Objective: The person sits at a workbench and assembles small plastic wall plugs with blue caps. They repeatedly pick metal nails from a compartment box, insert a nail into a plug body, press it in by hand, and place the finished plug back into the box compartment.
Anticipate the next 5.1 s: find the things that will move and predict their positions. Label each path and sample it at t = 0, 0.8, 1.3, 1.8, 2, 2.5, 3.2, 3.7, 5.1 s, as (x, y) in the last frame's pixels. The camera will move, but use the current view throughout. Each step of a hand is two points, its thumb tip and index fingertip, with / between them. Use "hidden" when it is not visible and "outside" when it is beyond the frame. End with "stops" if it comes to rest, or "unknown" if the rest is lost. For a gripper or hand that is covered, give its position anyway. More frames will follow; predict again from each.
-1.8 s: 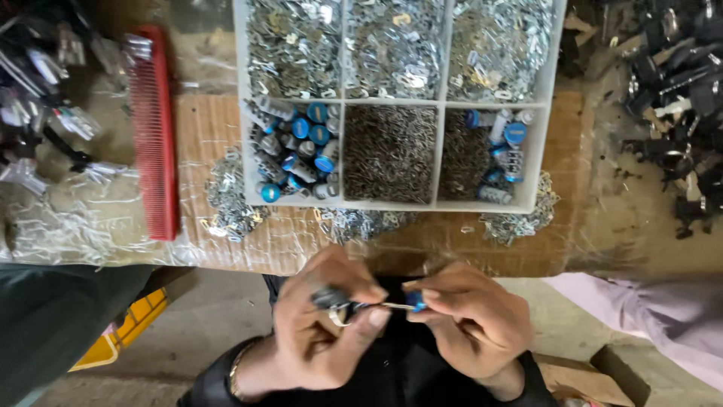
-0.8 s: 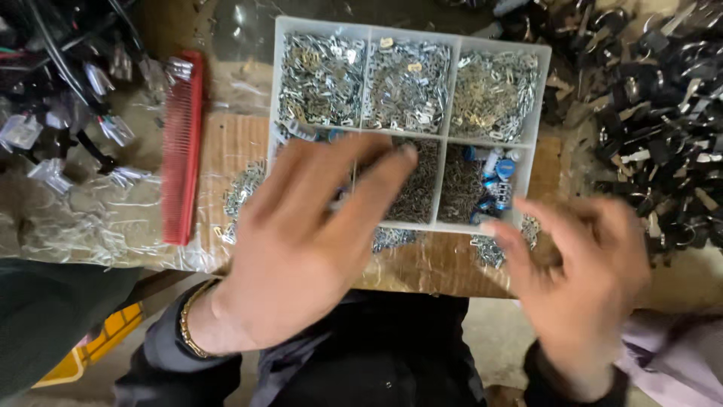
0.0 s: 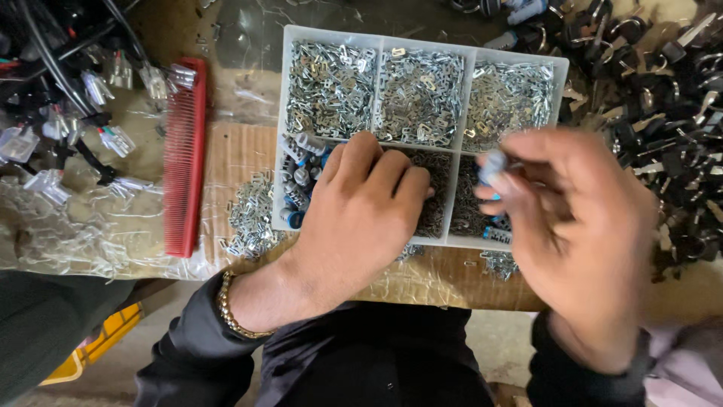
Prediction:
grey plug with blue cap: (491, 168) (466, 176) (448, 189) (469, 171) (464, 177) (469, 174) (459, 191) stops
left hand: (417, 199)/(414, 184) (442, 192)/(439, 177) (425, 193)/(429, 178) (435, 181)/(428, 171) (438, 192)/(441, 182) (440, 191)/(434, 180) (445, 195)/(440, 186) stops
right hand: (503, 165)/(504, 127) (462, 192)/(478, 156) (448, 201)/(463, 181) (465, 186)/(486, 151) (460, 188)/(478, 158) (463, 187)/(486, 152) (460, 199)/(477, 178) (456, 198)/(475, 183) (460, 202)/(474, 175)

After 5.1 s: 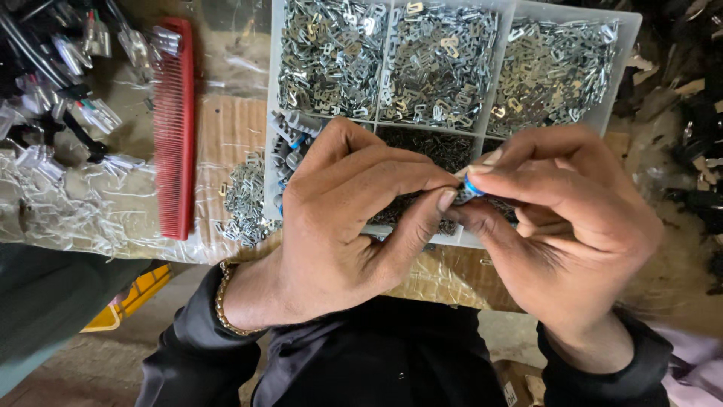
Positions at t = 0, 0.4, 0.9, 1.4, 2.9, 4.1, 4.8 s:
grey plug with blue cap: (468, 189) (467, 189) (479, 177) (469, 184) (468, 197) (467, 199) (475, 201)
left hand: (446, 196)/(442, 182) (451, 196)/(437, 181) (433, 184)/(439, 172) (425, 188)/(433, 183) (446, 212)/(420, 191) (464, 216)/(429, 194) (447, 215)/(403, 185)
right hand: (469, 201)/(489, 168) (467, 198)/(490, 165) (473, 193)/(503, 156) (469, 179)/(489, 154) (453, 211)/(481, 186) (459, 205)/(488, 187) (466, 216)/(502, 183)

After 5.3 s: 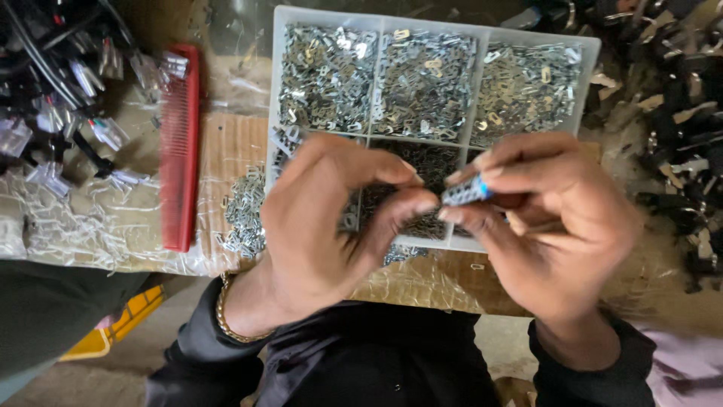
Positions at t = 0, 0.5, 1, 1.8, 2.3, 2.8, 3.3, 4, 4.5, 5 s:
grey plug with blue cap: (465, 192) (620, 406) (499, 389) (618, 341) (440, 379) (371, 383) (365, 387) (361, 372) (382, 381) (442, 386)
left hand: (444, 202)/(422, 173) (603, 267)/(600, 250) unknown
right hand: (464, 202)/(490, 175) outside/(636, 395) (493, 404)/(522, 381) (594, 359)/(650, 342) (433, 401)/(454, 360) (361, 400)/(372, 365) (360, 397)/(368, 360) (366, 400)/(364, 363) (382, 401)/(388, 357) (435, 404)/(447, 363)

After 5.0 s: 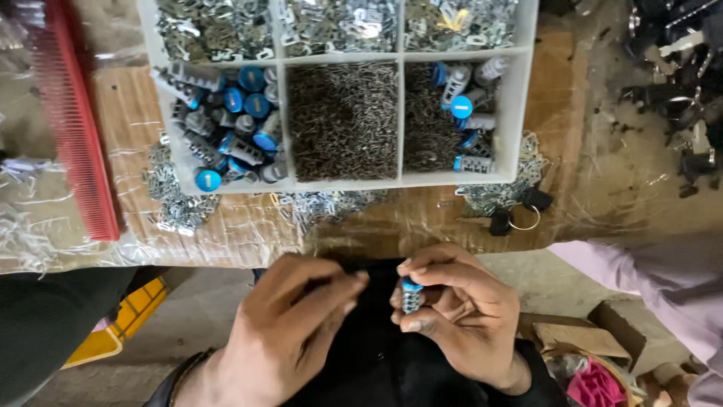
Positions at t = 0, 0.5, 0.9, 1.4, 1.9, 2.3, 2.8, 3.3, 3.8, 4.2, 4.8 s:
grey plug with blue cap: (411, 295) (385, 304) (392, 304) (401, 293) (424, 298) (471, 304) (400, 289) (426, 324) (496, 296) (479, 296) (464, 315)
left hand: (357, 304)/(361, 283) (377, 330)/(381, 305) (323, 264)/(317, 245) (331, 274)/(328, 270) (414, 317)/(428, 302) (418, 262)/(428, 237) (375, 311)/(376, 301) (407, 327)/(421, 302) (427, 233)/(440, 191) (417, 242)/(436, 189) (397, 276)/(410, 240)
right hand: (406, 314)/(414, 272) (401, 324)/(396, 297) (389, 319)/(393, 280) (398, 311)/(404, 271) (427, 322)/(433, 289) (464, 319)/(474, 284) (399, 313)/(404, 274) (435, 333)/(439, 301) (491, 320)/(509, 285) (473, 313)/(489, 277) (455, 328)/(470, 294)

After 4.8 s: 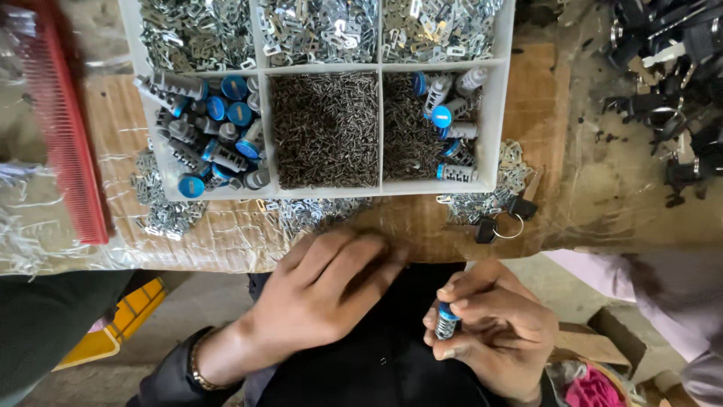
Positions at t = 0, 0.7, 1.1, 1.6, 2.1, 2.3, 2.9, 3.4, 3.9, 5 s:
grey plug with blue cap: (446, 321) (361, 300) (368, 307) (376, 302) (361, 297) (359, 294) (510, 290) (436, 315) (348, 345) hidden
black-headed keys on a ring: (506, 222) (506, 222) (506, 222) (506, 222) (506, 222) (506, 222) (506, 222) (376, 289) (348, 321) hidden
left hand: (380, 281)/(393, 245) (314, 335)/(313, 321) (322, 310)/(319, 279) (305, 275)/(302, 257) (295, 288)/(286, 283) (316, 306)/(305, 304) (453, 292)/(471, 263) (334, 310)/(321, 295) (328, 349)/(312, 343) (297, 208)/(289, 190)
right hand: (437, 334)/(452, 300) (356, 325)/(364, 288) (371, 330)/(370, 290) (376, 322)/(382, 280) (359, 317)/(367, 278) (360, 317)/(368, 279) (495, 283)/(520, 267) (405, 293)/(407, 281) (352, 337)/(359, 331) (444, 169)/(460, 146)

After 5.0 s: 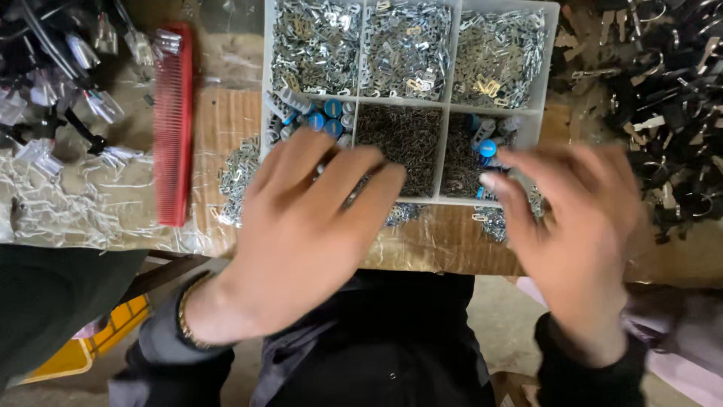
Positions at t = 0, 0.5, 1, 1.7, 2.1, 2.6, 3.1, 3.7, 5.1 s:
grey plug with blue cap: hidden (473, 126) (460, 130) (454, 149) (451, 156) (450, 159) (450, 157) (442, 147) (459, 138)
left hand: (382, 199)/(381, 183) (409, 145)/(404, 124) (422, 146)/(413, 127) (428, 157)/(427, 136) (426, 150)/(419, 130) (429, 157)/(423, 143) (425, 162)/(414, 153) (436, 155)/(420, 129) (424, 151)/(420, 132)
right hand: (489, 186)/(505, 167) (482, 98)/(492, 66) (451, 151)/(472, 103) (451, 162)/(470, 129) (452, 164)/(471, 134) (442, 176)/(466, 147) (445, 168)/(469, 146) (446, 159)/(458, 125) (458, 155)/(478, 116)

